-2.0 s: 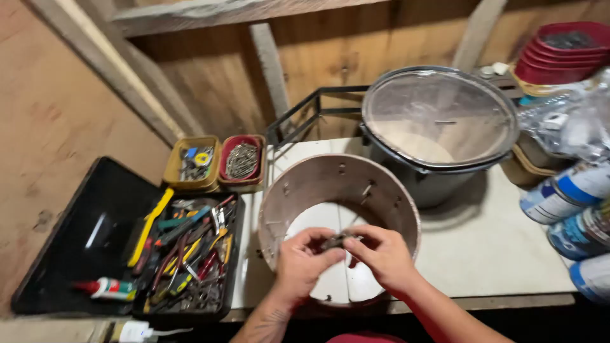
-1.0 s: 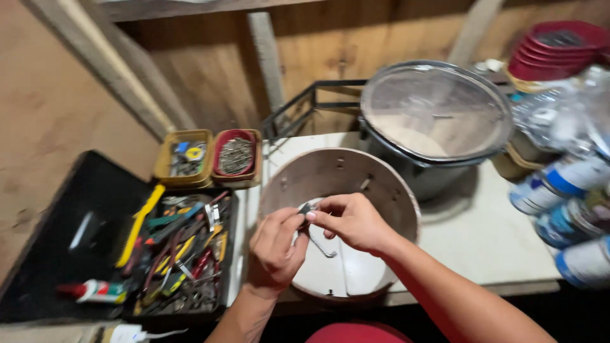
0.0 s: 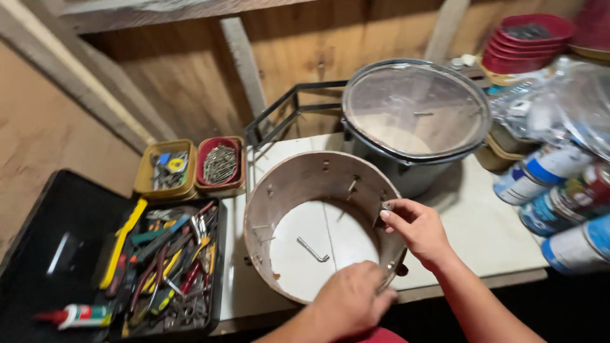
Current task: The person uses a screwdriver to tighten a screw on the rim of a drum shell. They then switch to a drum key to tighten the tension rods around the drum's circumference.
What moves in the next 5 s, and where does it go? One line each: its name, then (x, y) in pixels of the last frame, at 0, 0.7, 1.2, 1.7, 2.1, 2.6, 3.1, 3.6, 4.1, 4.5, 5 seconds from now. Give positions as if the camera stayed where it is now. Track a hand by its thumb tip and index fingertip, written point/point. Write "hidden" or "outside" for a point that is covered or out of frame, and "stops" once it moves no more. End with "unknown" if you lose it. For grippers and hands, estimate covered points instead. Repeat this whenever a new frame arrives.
small metal drum lug: (384, 213) (374, 202) (339, 208) (332, 203) (342, 192) (339, 193) (339, 194) (340, 194) (338, 193) (338, 194) (331, 202)
left hand: (394, 294)/(387, 281) (326, 218)/(322, 214) (324, 225)/(328, 207) (160, 289)/(169, 283) (200, 281)/(200, 282) (112, 297)/(107, 293) (147, 262)/(119, 274) (137, 268)/(107, 277) (146, 260)/(133, 278) (136, 268)/(120, 274) (94, 288)/(75, 295)
right hand: (383, 215)/(383, 208) (379, 206)/(370, 199) (341, 213)/(337, 210) (334, 210)/(333, 199) (342, 201)/(342, 192) (340, 203)/(340, 192) (339, 204)/(341, 192) (340, 204)/(341, 193) (338, 204)/(339, 194) (338, 203)/(339, 193) (332, 212)/(331, 199)

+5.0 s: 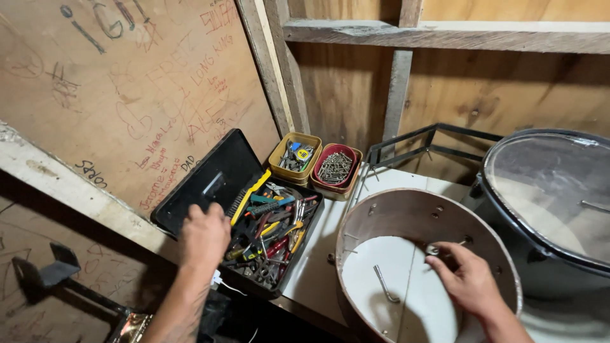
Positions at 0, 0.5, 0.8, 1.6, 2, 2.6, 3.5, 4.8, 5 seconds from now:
small metal drum lug: (433, 252) (440, 280) (468, 276) (374, 315) outside outside outside outside outside
red and black screwdriver: hidden hidden hidden (374, 231) (408, 225) (385, 244) (380, 269) (374, 274) (374, 274)
left hand: (227, 221)/(216, 220) (439, 262)/(445, 254) (461, 278)/(469, 259) (390, 321)/(367, 293) outside outside/(348, 335) outside/(352, 335) outside/(355, 335) outside/(359, 336)
right hand: (430, 261)/(433, 248) (439, 293)/(429, 273) (463, 313)/(456, 298) (410, 276)/(420, 289) (432, 259)/(453, 247) (421, 261)/(413, 247) (432, 275)/(414, 261) (431, 281)/(414, 266) (428, 280)/(414, 268)

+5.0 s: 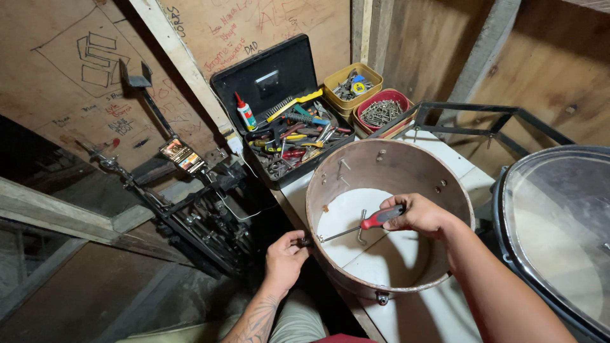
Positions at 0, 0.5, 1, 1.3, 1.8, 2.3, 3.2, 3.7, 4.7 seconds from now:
right hand: (386, 228)/(382, 214) (389, 217)/(385, 207) (389, 211)/(383, 203) (386, 209)/(379, 211) (384, 203)/(380, 199) (379, 194)/(387, 207) (383, 207)/(379, 202) (376, 195)/(383, 204) (378, 199)/(379, 195)

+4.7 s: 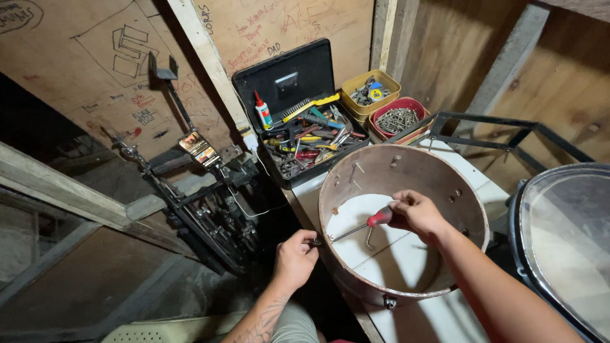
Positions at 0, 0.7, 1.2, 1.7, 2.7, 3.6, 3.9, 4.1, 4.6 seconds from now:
right hand: (391, 203)/(392, 199) (402, 194)/(402, 204) (400, 196)/(398, 205) (399, 195)/(398, 204) (401, 210)/(400, 201) (402, 207)/(396, 198) (402, 202)/(394, 202) (404, 203)/(399, 194) (398, 201)/(396, 193)

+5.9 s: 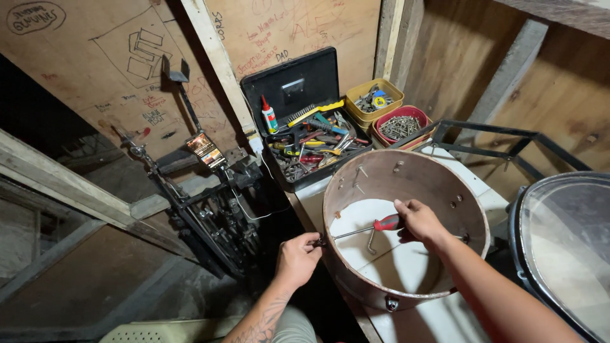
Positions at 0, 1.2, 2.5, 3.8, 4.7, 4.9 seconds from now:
right hand: (395, 200)/(398, 213) (395, 205)/(398, 215) (395, 201)/(402, 221) (394, 209)/(395, 219) (397, 207)/(397, 223) (402, 211)/(406, 228)

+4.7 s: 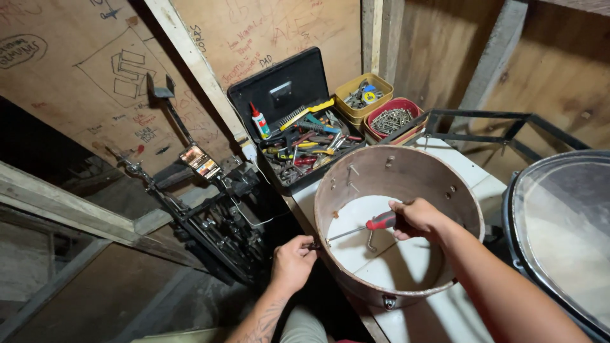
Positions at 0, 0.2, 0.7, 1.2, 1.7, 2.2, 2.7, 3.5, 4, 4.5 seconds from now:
left hand: (313, 252)/(314, 239) (312, 252)/(312, 239) (312, 252)/(312, 239) (314, 252)/(313, 240) (313, 252)/(312, 239) (312, 252)/(312, 239) (311, 253)/(312, 240) (311, 253)/(314, 241) (369, 225)/(371, 215) (388, 222)/(381, 216)
right hand: (389, 202)/(391, 218) (395, 205)/(400, 222) (395, 205)/(402, 221) (394, 205)/(398, 219) (396, 203)/(398, 219) (393, 220)/(391, 218) (393, 214)/(390, 217) (392, 199)/(388, 228) (392, 204)/(398, 230) (394, 214)/(392, 218)

